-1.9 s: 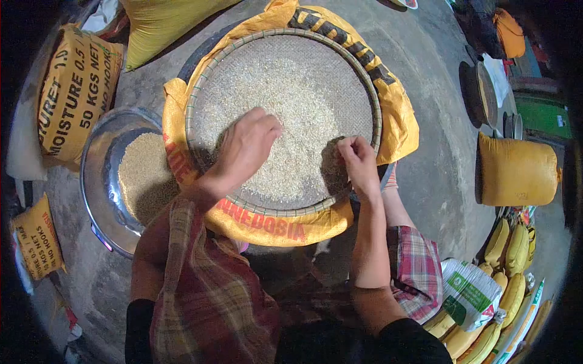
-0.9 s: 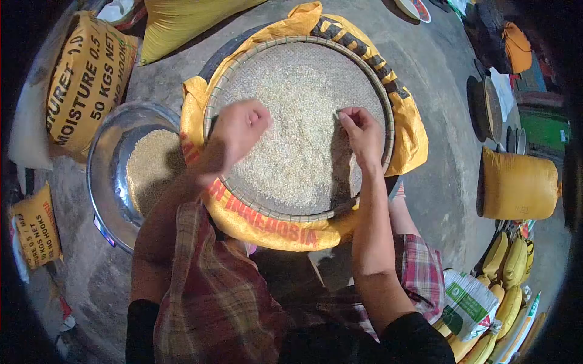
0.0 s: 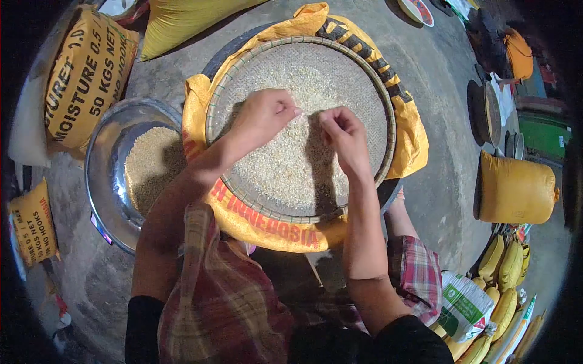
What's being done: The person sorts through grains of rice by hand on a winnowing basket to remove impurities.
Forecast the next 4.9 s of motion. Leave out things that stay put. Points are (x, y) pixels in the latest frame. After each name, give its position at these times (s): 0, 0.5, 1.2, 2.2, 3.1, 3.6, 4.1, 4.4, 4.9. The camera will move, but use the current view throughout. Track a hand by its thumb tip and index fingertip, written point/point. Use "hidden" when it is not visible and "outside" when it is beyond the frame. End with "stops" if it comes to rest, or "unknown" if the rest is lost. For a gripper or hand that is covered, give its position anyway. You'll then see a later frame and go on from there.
pile of white rice grains: (293, 139) (294, 132) (296, 134) (293, 135) (291, 135) (285, 131) (282, 137) (284, 136) (298, 134)
left hand: (300, 113)/(288, 111) (280, 143)/(271, 137) (279, 152)/(273, 144) (278, 146)/(270, 148) (258, 158)/(255, 160) (241, 161)/(265, 161) (154, 171)/(146, 163) (190, 147)/(180, 130) (273, 150)/(275, 123)
right hand: (321, 119)/(321, 119) (301, 143)/(303, 142) (322, 152)/(323, 149) (318, 153)/(317, 154) (290, 168)/(295, 169) (261, 181)/(260, 163) (285, 138)/(282, 121) (311, 148)/(309, 128) (328, 150)/(333, 144)

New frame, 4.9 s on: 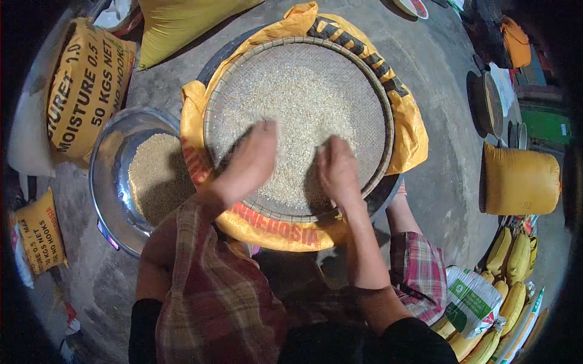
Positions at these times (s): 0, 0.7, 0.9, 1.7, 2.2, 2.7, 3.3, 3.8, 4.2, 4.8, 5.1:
pile of white rice grains: (293, 134) (292, 135) (291, 136) (294, 139) (291, 138) (285, 126) (294, 133) (291, 137) (286, 145) (305, 139) (300, 132)
left hand: (270, 151)/(271, 124) (269, 108)/(278, 90) (277, 97)/(286, 79) (280, 144)/(282, 111) (265, 150)/(263, 125) (302, 164)/(305, 130) (285, 104)/(281, 102) (261, 113)/(260, 111) (271, 149)/(273, 147) (302, 129)/(297, 125) (276, 123)/(276, 122)
right hand: (324, 149)/(330, 142) (329, 108)/(325, 95) (309, 91)/(305, 80) (335, 146)/(342, 121) (336, 149)/(346, 134) (321, 159)/(331, 141) (335, 101)/(338, 99) (344, 91)/(349, 97) (378, 141)/(376, 140) (334, 146)/(332, 138) (330, 134)/(329, 133)

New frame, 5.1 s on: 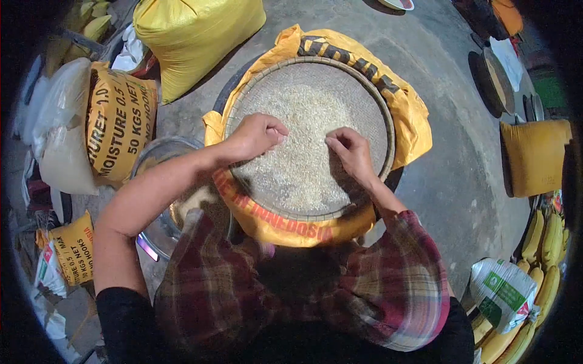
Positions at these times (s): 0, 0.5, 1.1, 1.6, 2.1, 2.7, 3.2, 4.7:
left hand: (280, 137)/(281, 136) (295, 116)/(291, 114) (290, 131)/(288, 129) (292, 120)/(285, 120) (284, 142)/(279, 141) (278, 132)/(275, 130) (292, 154)/(286, 149) (269, 145)/(268, 148)
right hand: (330, 140)/(330, 138) (355, 133)/(356, 137) (325, 103)/(326, 103) (316, 101)/(319, 100) (311, 115)/(314, 113) (295, 116)/(296, 112) (326, 156)/(325, 151) (340, 140)/(342, 137)

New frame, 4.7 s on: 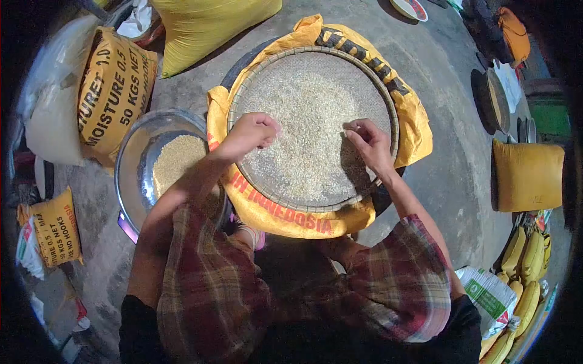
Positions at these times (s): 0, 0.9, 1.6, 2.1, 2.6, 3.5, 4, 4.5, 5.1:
pile of white rice grains: (308, 130) (317, 121) (307, 136) (303, 140) (315, 138) (315, 136) (310, 140) (306, 148) (313, 146)
left hand: (277, 129)/(275, 132) (316, 131)/(329, 144) (182, 169)/(175, 171) (258, 125)/(260, 112) (293, 141)/(305, 129) (284, 136)/(297, 117) (290, 112)/(293, 94) (306, 117)/(307, 113) (305, 129)/(301, 126)
right hand: (349, 133)/(351, 130) (323, 163)/(321, 144) (316, 162)/(301, 143) (354, 117)/(350, 108) (348, 142)/(336, 128) (355, 134)/(348, 121) (350, 113)/(345, 101) (329, 110)/(323, 102) (338, 139)/(342, 135)

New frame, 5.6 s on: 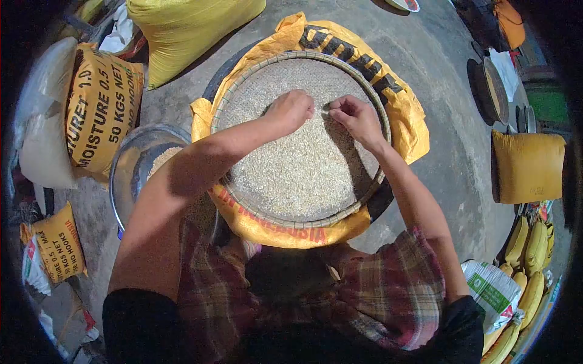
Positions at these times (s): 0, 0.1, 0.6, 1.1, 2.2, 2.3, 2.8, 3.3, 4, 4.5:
pile of white rice grains: (299, 157) (299, 157) (296, 154) (291, 153) (277, 155) (279, 155) (278, 156) (278, 156) (275, 158) (271, 160)
left hand: (307, 114)/(306, 111) (305, 112)/(304, 110) (257, 94)/(260, 96) (251, 111)/(244, 113) (228, 111)/(229, 107) (231, 118)/(231, 114) (231, 119)/(228, 119) (233, 144)/(223, 138) (232, 145)/(229, 144) (233, 160)/(245, 164)
right hand: (333, 111)/(334, 109) (329, 116)/(332, 112) (327, 102)/(333, 98) (307, 104)/(305, 103) (245, 121)/(244, 116) (244, 124)/(245, 116) (254, 123)/(255, 119) (245, 131)/(244, 126) (245, 138)/(242, 133) (234, 191)/(229, 181)

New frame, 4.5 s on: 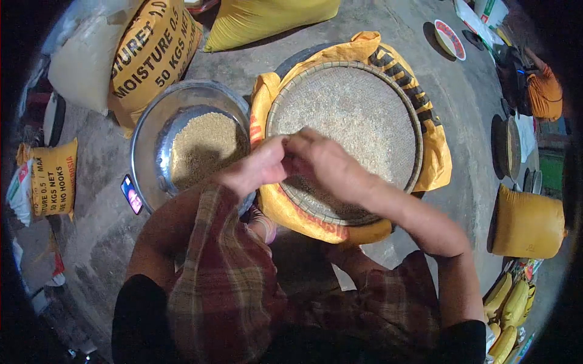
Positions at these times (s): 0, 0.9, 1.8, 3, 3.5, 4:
left hand: (291, 138)/(304, 145) (288, 127)/(293, 122) (328, 137)/(328, 132) (320, 134)/(328, 126) (321, 132)/(313, 129) (331, 123)/(335, 114)
right hand: (297, 164)/(296, 153) (328, 124)/(332, 121) (351, 140)/(351, 133) (367, 141)/(366, 129) (362, 138)/(361, 133) (350, 123)/(344, 108)

